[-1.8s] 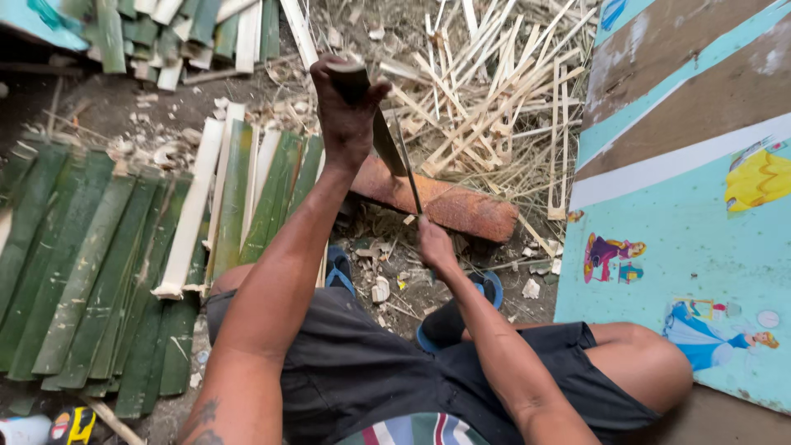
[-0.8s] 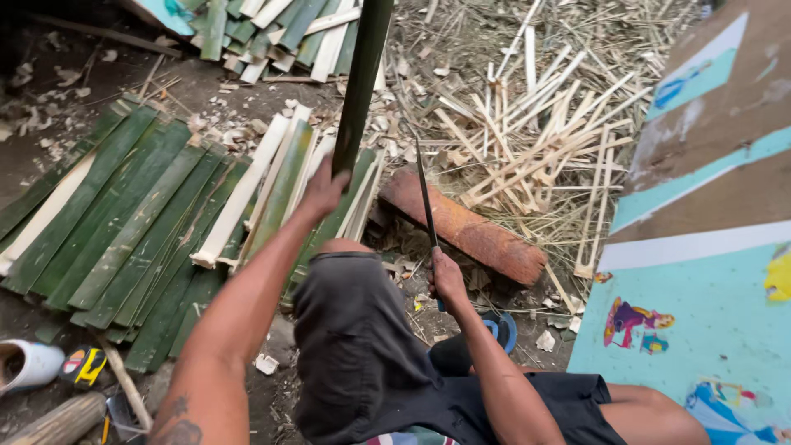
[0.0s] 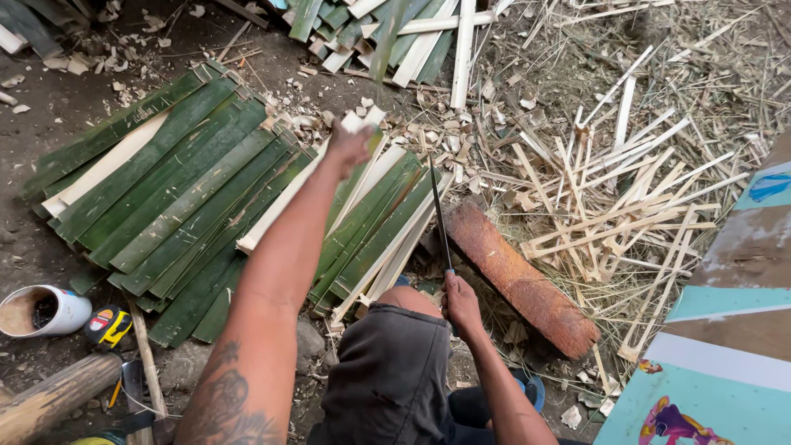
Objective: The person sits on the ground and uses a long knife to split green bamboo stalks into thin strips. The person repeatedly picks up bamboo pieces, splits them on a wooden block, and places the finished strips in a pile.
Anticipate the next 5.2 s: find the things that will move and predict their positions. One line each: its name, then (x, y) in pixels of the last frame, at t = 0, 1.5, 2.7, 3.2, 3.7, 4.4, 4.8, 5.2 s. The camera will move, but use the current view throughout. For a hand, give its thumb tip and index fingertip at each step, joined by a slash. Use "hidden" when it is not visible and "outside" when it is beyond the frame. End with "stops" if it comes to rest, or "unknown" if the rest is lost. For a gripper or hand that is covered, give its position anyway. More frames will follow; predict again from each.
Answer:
long knife with blue handle: (442, 235) (607, 256) (680, 293) (679, 287) (666, 273) (564, 271) (561, 265) (577, 269)
green bamboo slat: hidden (557, 156) (609, 296) (618, 297) (629, 290) (574, 258) (634, 263) (624, 254)
left hand: (372, 129)/(332, 122) (571, 192)/(563, 131) (611, 329)/(648, 286) (613, 324)/(647, 274) (700, 152)/(690, 130) (621, 223)/(602, 221) (666, 242)/(709, 242) (672, 228)/(723, 208)
right hand: (451, 273)/(446, 293) (574, 327)/(569, 319) (636, 371)/(650, 338) (641, 371)/(652, 361) (652, 356)/(666, 349) (547, 305)/(558, 300) (538, 280)/(538, 288) (563, 299)/(568, 293)

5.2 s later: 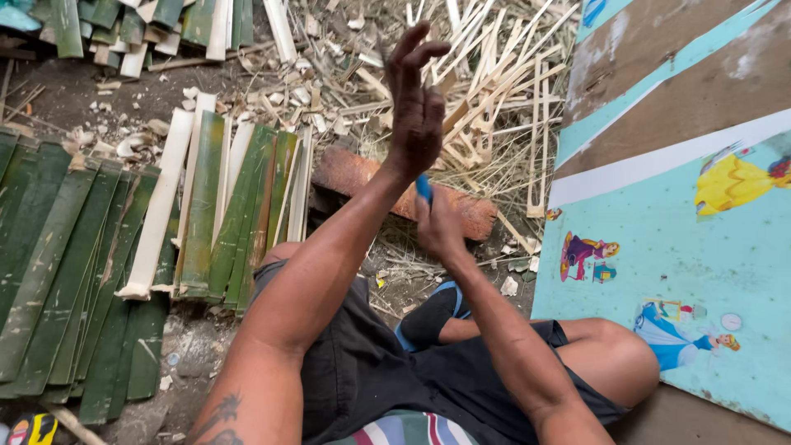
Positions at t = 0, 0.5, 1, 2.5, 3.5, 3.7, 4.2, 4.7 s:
long knife with blue handle: (419, 167) (398, 181) (473, 90) (412, 124) (399, 175) (401, 175) (405, 200) (406, 188)
green bamboo slat: (405, 130) (373, 116) (378, 118) (389, 139) (375, 137) (378, 138) (361, 133) (383, 132)
left hand: (432, 87)/(443, 47) (365, 61)/(365, 22) (378, 73)/(371, 24) (403, 106)/(394, 93) (372, 92)/(367, 85) (366, 88)/(362, 81) (337, 82)/(337, 53) (387, 95)/(378, 89)
right hand: (419, 198)/(424, 191) (400, 207)/(405, 208) (431, 177)/(435, 167) (432, 216)/(417, 226) (408, 223)/(410, 239) (409, 217)/(410, 237) (411, 221)/(408, 238) (413, 229)/(413, 243)

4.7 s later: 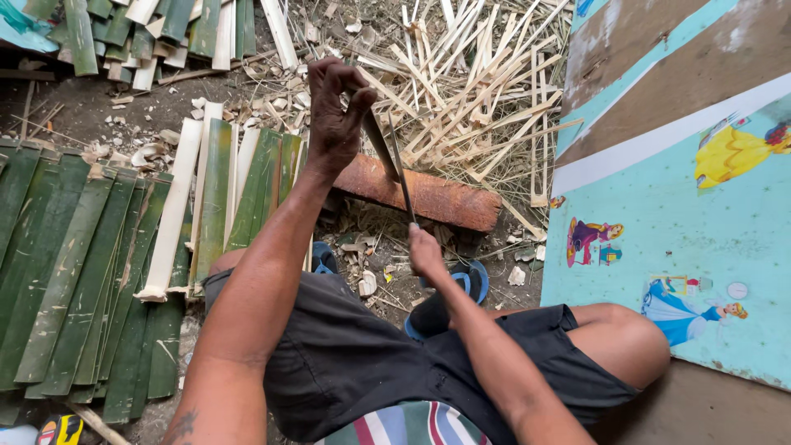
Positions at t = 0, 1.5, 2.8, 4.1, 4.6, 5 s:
long knife with blue handle: (404, 185) (432, 203) (389, 185) (372, 128) (377, 137) (366, 126)
green bamboo slat: (374, 130) (395, 113) (346, 140) (356, 123) (359, 122) (353, 118)
left hand: (376, 94)/(368, 88) (363, 82)/(355, 67) (309, 82)/(336, 97) (369, 95)/(335, 67) (365, 89)/(332, 62) (361, 82)/(322, 68)
right hand: (413, 225)/(413, 239) (437, 229)/(435, 247) (398, 221)/(398, 241) (396, 221)/(392, 236) (400, 221)/(403, 228) (388, 212)/(388, 218)

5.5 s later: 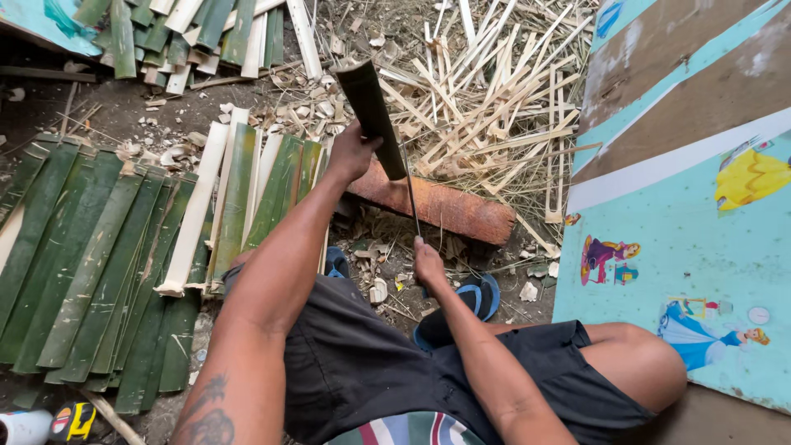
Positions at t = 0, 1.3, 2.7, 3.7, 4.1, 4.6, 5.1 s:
long knife with blue handle: (413, 204) (362, 204) (461, 144) (408, 153) (486, 145) (481, 155) (477, 152)
green bamboo slat: hidden hidden hidden (290, 127) (398, 99) (444, 178) (446, 182)
left hand: (382, 134)/(378, 113) (255, 173)/(247, 170) (369, 146)/(369, 134) (302, 119)/(281, 111) (424, 119)/(400, 78) (453, 201)/(462, 149) (457, 206)/(466, 157)
right hand: (419, 236)/(419, 259) (373, 235)/(377, 247) (457, 192)/(459, 192) (409, 204)/(414, 194) (475, 215)/(483, 200) (479, 228)/(482, 198) (473, 225)/(477, 200)

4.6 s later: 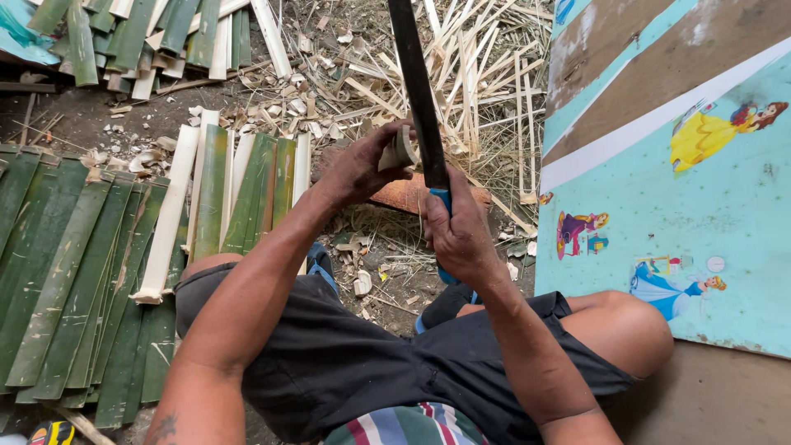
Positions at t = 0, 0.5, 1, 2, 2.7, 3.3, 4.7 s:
long knife with blue handle: (425, 124) (421, 121) (406, 106) (406, 106) (379, 178) (376, 166) (389, 101)
green bamboo slat: (398, 153) (400, 156) (402, 161) (386, 144) (385, 158) (367, 117) (350, 103)
left hand: (409, 176)/(412, 123) (413, 181)/(416, 130) (413, 176)/(407, 126) outside/(329, 3) (340, 95)/(351, 89) (371, 77)/(378, 47) (348, 64)/(359, 58)
right hand: (429, 196)/(431, 167) (424, 194)/(427, 169) (428, 188)/(441, 179) (431, 186)/(447, 178) (386, 199)/(397, 195) (375, 188)/(383, 178) (391, 173)/(400, 172)

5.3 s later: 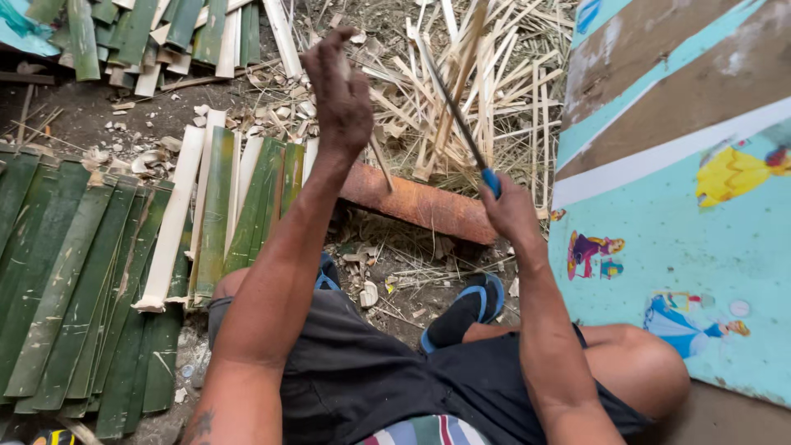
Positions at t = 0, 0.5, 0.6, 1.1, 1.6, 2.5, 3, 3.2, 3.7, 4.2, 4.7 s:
long knife with blue handle: (461, 121) (412, 159) (403, 137) (405, 168) (395, 149) (394, 177) (394, 135) (399, 176) (391, 143) (409, 184) (490, 177)
green bamboo slat: (368, 133) (381, 145) (384, 146) (379, 140) (373, 137) (368, 142) (383, 139) (378, 137) (382, 137) (366, 119) (361, 104)
left hand: (352, 64)/(350, 32) (386, 106)/(379, 92) (395, 115)/(386, 103) (375, 104)/(373, 101) (369, 95)/(364, 88) (338, 92)/(350, 78) (388, 96)/(379, 83) (384, 96)/(372, 89) (386, 92)/(369, 86) (378, 112)/(353, 90) (350, 100)/(332, 75)
right hand: (479, 189)/(488, 188) (439, 223)/(433, 234) (437, 227)/(425, 233) (423, 220)/(423, 242) (412, 221)/(408, 236) (413, 231)/(415, 243) (419, 226)/(412, 242) (417, 230)/(416, 245) (408, 215)/(401, 230) (417, 232)/(419, 244) (479, 212)/(469, 229)

